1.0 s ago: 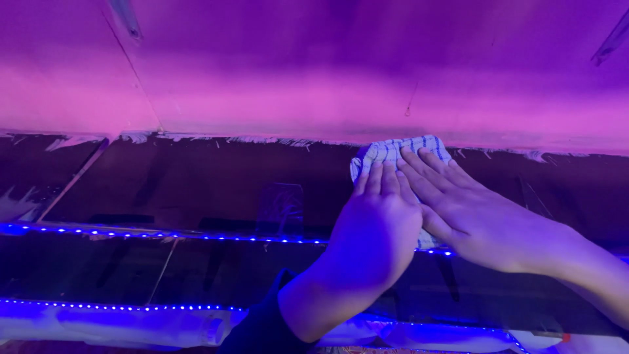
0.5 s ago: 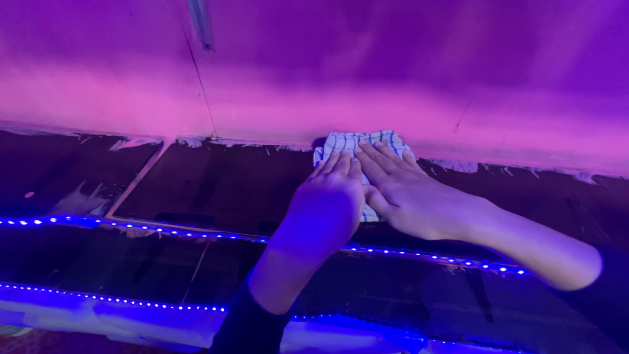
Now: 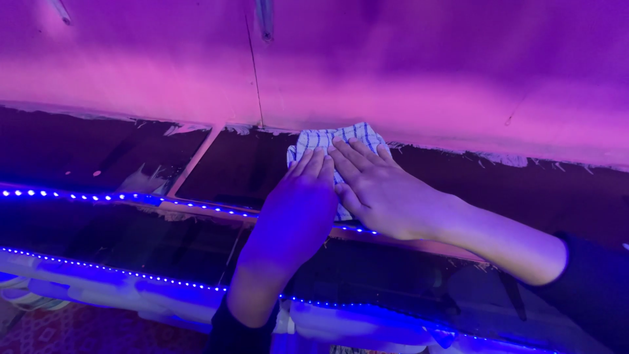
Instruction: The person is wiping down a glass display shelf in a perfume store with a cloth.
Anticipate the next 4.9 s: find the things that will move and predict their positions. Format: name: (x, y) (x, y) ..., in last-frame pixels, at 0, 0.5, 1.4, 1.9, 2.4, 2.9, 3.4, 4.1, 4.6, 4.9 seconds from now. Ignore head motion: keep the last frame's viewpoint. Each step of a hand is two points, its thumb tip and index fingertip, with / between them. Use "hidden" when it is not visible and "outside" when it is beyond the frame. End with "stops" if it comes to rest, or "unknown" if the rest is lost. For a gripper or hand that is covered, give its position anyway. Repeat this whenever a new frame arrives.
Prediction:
white cloth with blue checks: (337, 160) (382, 178) (487, 196) (369, 174) (288, 140) (214, 137) (250, 170) (313, 180) (199, 165) (215, 140)
left hand: (327, 193)/(332, 156) (372, 219)/(379, 178) (475, 237)/(477, 199) (364, 212)/(362, 171) (280, 169)/(283, 139) (210, 172)/(209, 138) (250, 219)/(249, 174) (314, 229)/(310, 183) (193, 203)/(198, 173) (209, 171)/(207, 144)
right hand: (335, 188)/(328, 151) (390, 215)/(376, 174) (487, 251)/(475, 196) (364, 213)/(356, 169) (279, 163)/(284, 132) (208, 162)/(207, 129) (249, 208)/(242, 170) (308, 223)/(298, 178) (192, 192)/(193, 158) (215, 160)/(214, 137)

